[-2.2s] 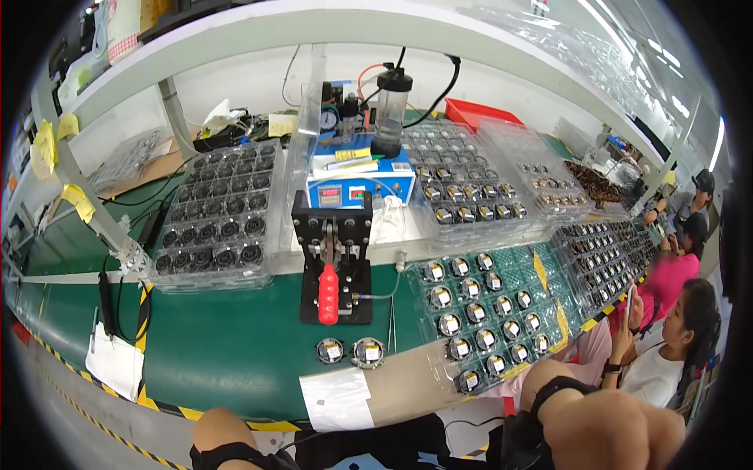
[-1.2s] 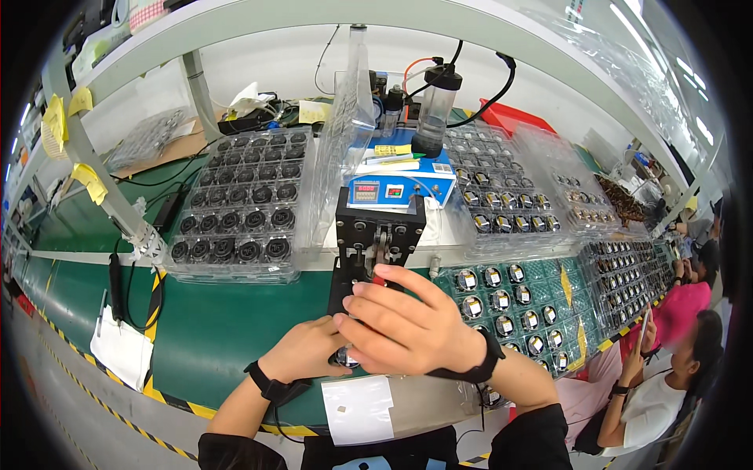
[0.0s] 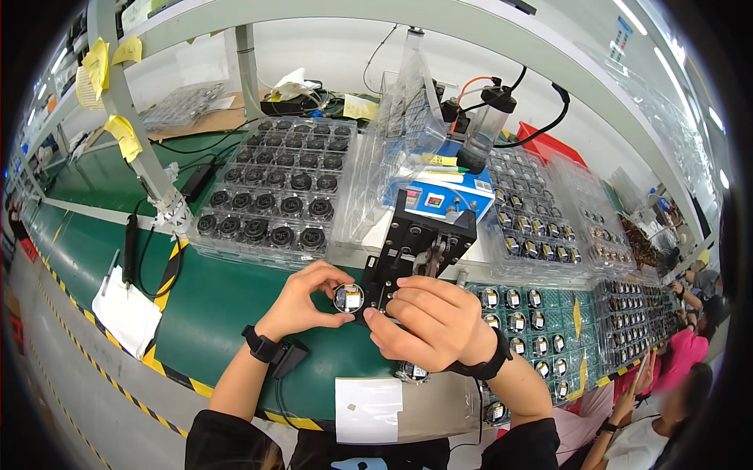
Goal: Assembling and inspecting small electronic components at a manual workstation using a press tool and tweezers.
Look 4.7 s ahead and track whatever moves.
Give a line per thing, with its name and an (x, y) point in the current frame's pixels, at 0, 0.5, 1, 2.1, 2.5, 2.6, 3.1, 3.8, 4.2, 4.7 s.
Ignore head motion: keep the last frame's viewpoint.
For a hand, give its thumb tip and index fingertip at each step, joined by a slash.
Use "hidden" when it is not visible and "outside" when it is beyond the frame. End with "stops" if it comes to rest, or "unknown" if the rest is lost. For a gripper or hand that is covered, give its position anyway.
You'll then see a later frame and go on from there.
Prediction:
round metal watch case with battery: (348, 298) (358, 297) (358, 303) (371, 308) (411, 277) (481, 303) (525, 307) (541, 308) (563, 319) hidden
left hand: (347, 316)/(352, 282) (352, 316)/(342, 300) (354, 320)/(338, 298) (357, 318)/(351, 292) (334, 266)/(330, 223) (376, 304)/(377, 268) (437, 368)/(467, 371) (408, 396)/(420, 382) (353, 351)/(358, 320) (405, 374)/(416, 351)
right hand: (382, 325)/(375, 313) (380, 319)/(379, 315) (428, 239)/(409, 242) (387, 181)/(390, 180) (370, 331)/(387, 280) (406, 328)/(425, 279) (454, 373)/(472, 357) (551, 314)/(556, 307) (559, 317)/(564, 315) (396, 355)/(393, 344)

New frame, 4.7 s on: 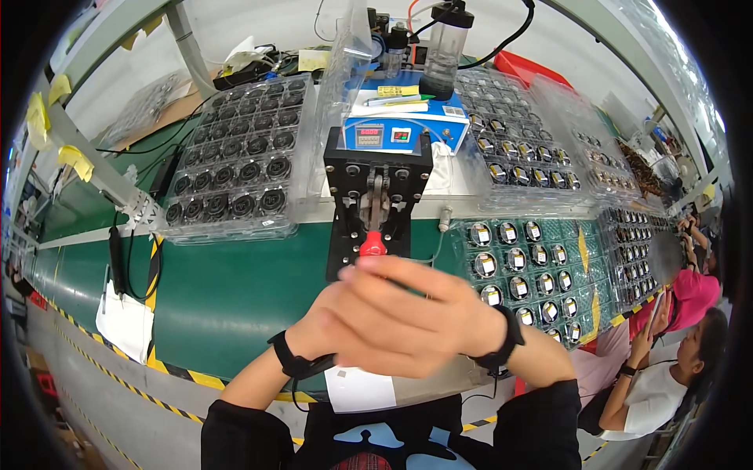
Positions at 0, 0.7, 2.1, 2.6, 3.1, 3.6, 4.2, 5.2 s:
red-handled press lever: (373, 249) hidden (395, 250) stops
left hand: (391, 330)/(398, 303) (362, 284)/(353, 256) (331, 298)/(290, 266) (355, 291)/(325, 256) (375, 275)/(347, 255) (181, 215)/(179, 203) (181, 221)/(188, 194) (195, 224)/(192, 200)

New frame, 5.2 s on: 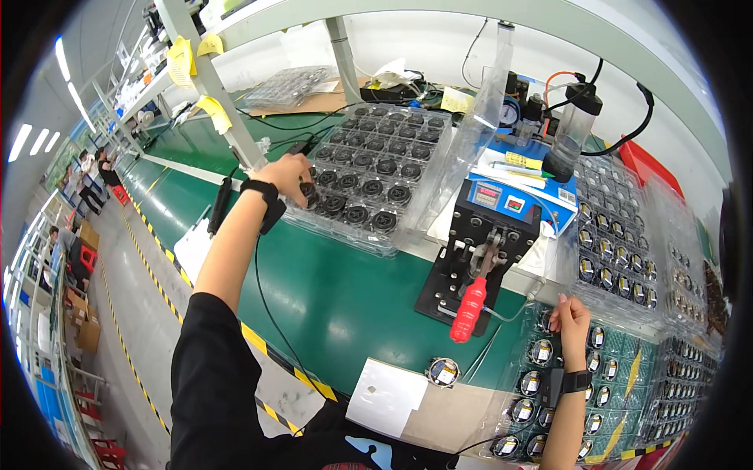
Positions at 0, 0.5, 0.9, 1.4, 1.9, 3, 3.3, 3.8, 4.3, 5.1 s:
round metal watch case with battery: (307, 190) (307, 189) (308, 194) (304, 195) (352, 204) (375, 207) (372, 305) (341, 292) (334, 199) (325, 193)
left hand: (302, 207)/(307, 185) (307, 207)/(299, 185) (308, 211)/(296, 186) (304, 215)/(296, 192) (346, 220)/(352, 196) (381, 234)/(373, 201) (377, 323)/(409, 300) (365, 315)/(378, 296) (335, 216)/(330, 190) (331, 213)/(318, 186)

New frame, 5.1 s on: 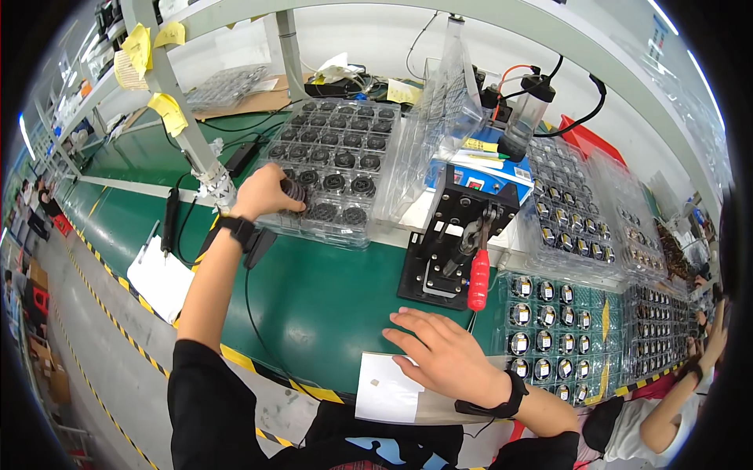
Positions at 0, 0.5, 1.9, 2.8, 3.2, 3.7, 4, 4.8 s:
round metal watch case with battery: (293, 192) (363, 273) (355, 293) (377, 299) stops
smartphone: hidden hidden hidden outside (248, 186) (328, 249) (322, 247) (165, 33)
left hand: (297, 212)/(280, 186) (366, 275)/(387, 268) (353, 271)/(372, 271) outside (274, 253)/(252, 179) (273, 238)/(347, 207) (269, 234)/(337, 201) (154, 37)/(153, 36)
right hand: (403, 359)/(394, 333) (399, 291)/(381, 258) (368, 291)/(367, 272) (369, 361)/(347, 315) (376, 397)/(351, 355) (399, 402)/(383, 366) (404, 404)/(385, 367) (426, 406)/(418, 370)

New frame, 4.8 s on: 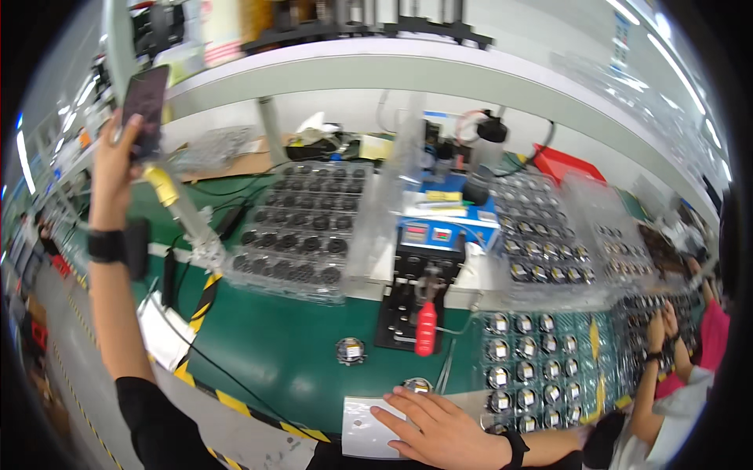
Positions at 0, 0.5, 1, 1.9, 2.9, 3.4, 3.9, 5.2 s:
round metal watch case with battery: hidden hidden hidden hidden (479, 379) (472, 406) (460, 431) (487, 394)
red-handled press lever: (426, 329) (426, 329) (420, 322) (429, 221) (429, 221) (429, 221) (433, 253) (455, 342)
left hand: (134, 119)/(134, 115) (152, 62)/(145, 72) (416, 385)/(439, 381) (401, 249)/(417, 230) (404, 351)/(390, 318) (401, 353)/(385, 304) (435, 266)/(433, 218) (438, 422)/(466, 410)
right hand: (397, 442)/(381, 409) (414, 436)/(410, 397) (433, 358)/(428, 353) (389, 336)/(400, 303) (462, 398)/(465, 375) (473, 415)/(465, 394) (462, 437)/(460, 419) (505, 393)/(507, 387)

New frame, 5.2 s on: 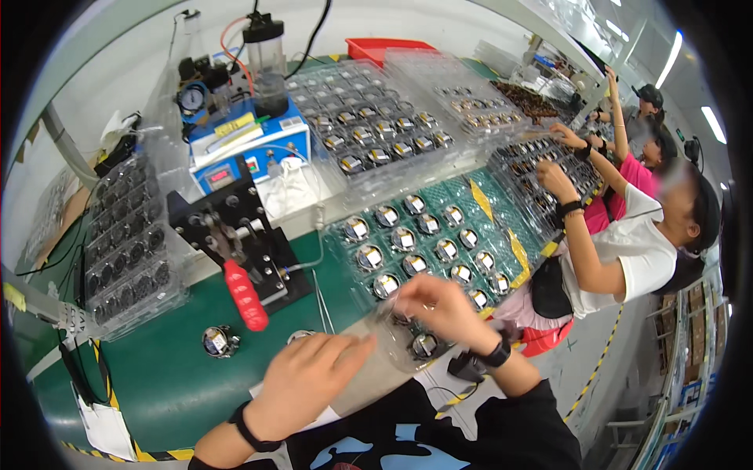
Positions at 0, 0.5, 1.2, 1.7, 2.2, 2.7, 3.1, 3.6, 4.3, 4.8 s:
round metal watch case with battery: (301, 338) (301, 338) (301, 338) (282, 356) (279, 367) (267, 366) hidden hidden hidden hidden
round metal watch case with battery: (220, 342) (220, 342) (225, 331) (223, 334) (223, 334) (223, 329) (269, 336) (281, 341) (286, 350) (287, 348)
metal tweezers: (322, 303) (322, 303) (349, 307) (339, 335) (357, 344) (327, 335) (319, 344) (306, 351) (306, 343) (300, 338)
left hand: (346, 372)/(362, 349) (232, 364)/(209, 318) (240, 352)/(221, 318) (289, 376)/(269, 342) (287, 384)/(267, 354) (230, 344)/(210, 314) (278, 359)/(259, 316) (284, 368)/(269, 325) (280, 373)/(282, 329) (284, 365)/(282, 325)
right hand: (405, 301)/(404, 293) (438, 188)/(442, 176) (357, 328)/(354, 292) (342, 337)/(354, 315) (350, 349)/(368, 332) (324, 342)/(331, 325) (320, 348)/(334, 330) (307, 354)/(326, 345) (314, 329)/(328, 328) (307, 328)/(321, 326)

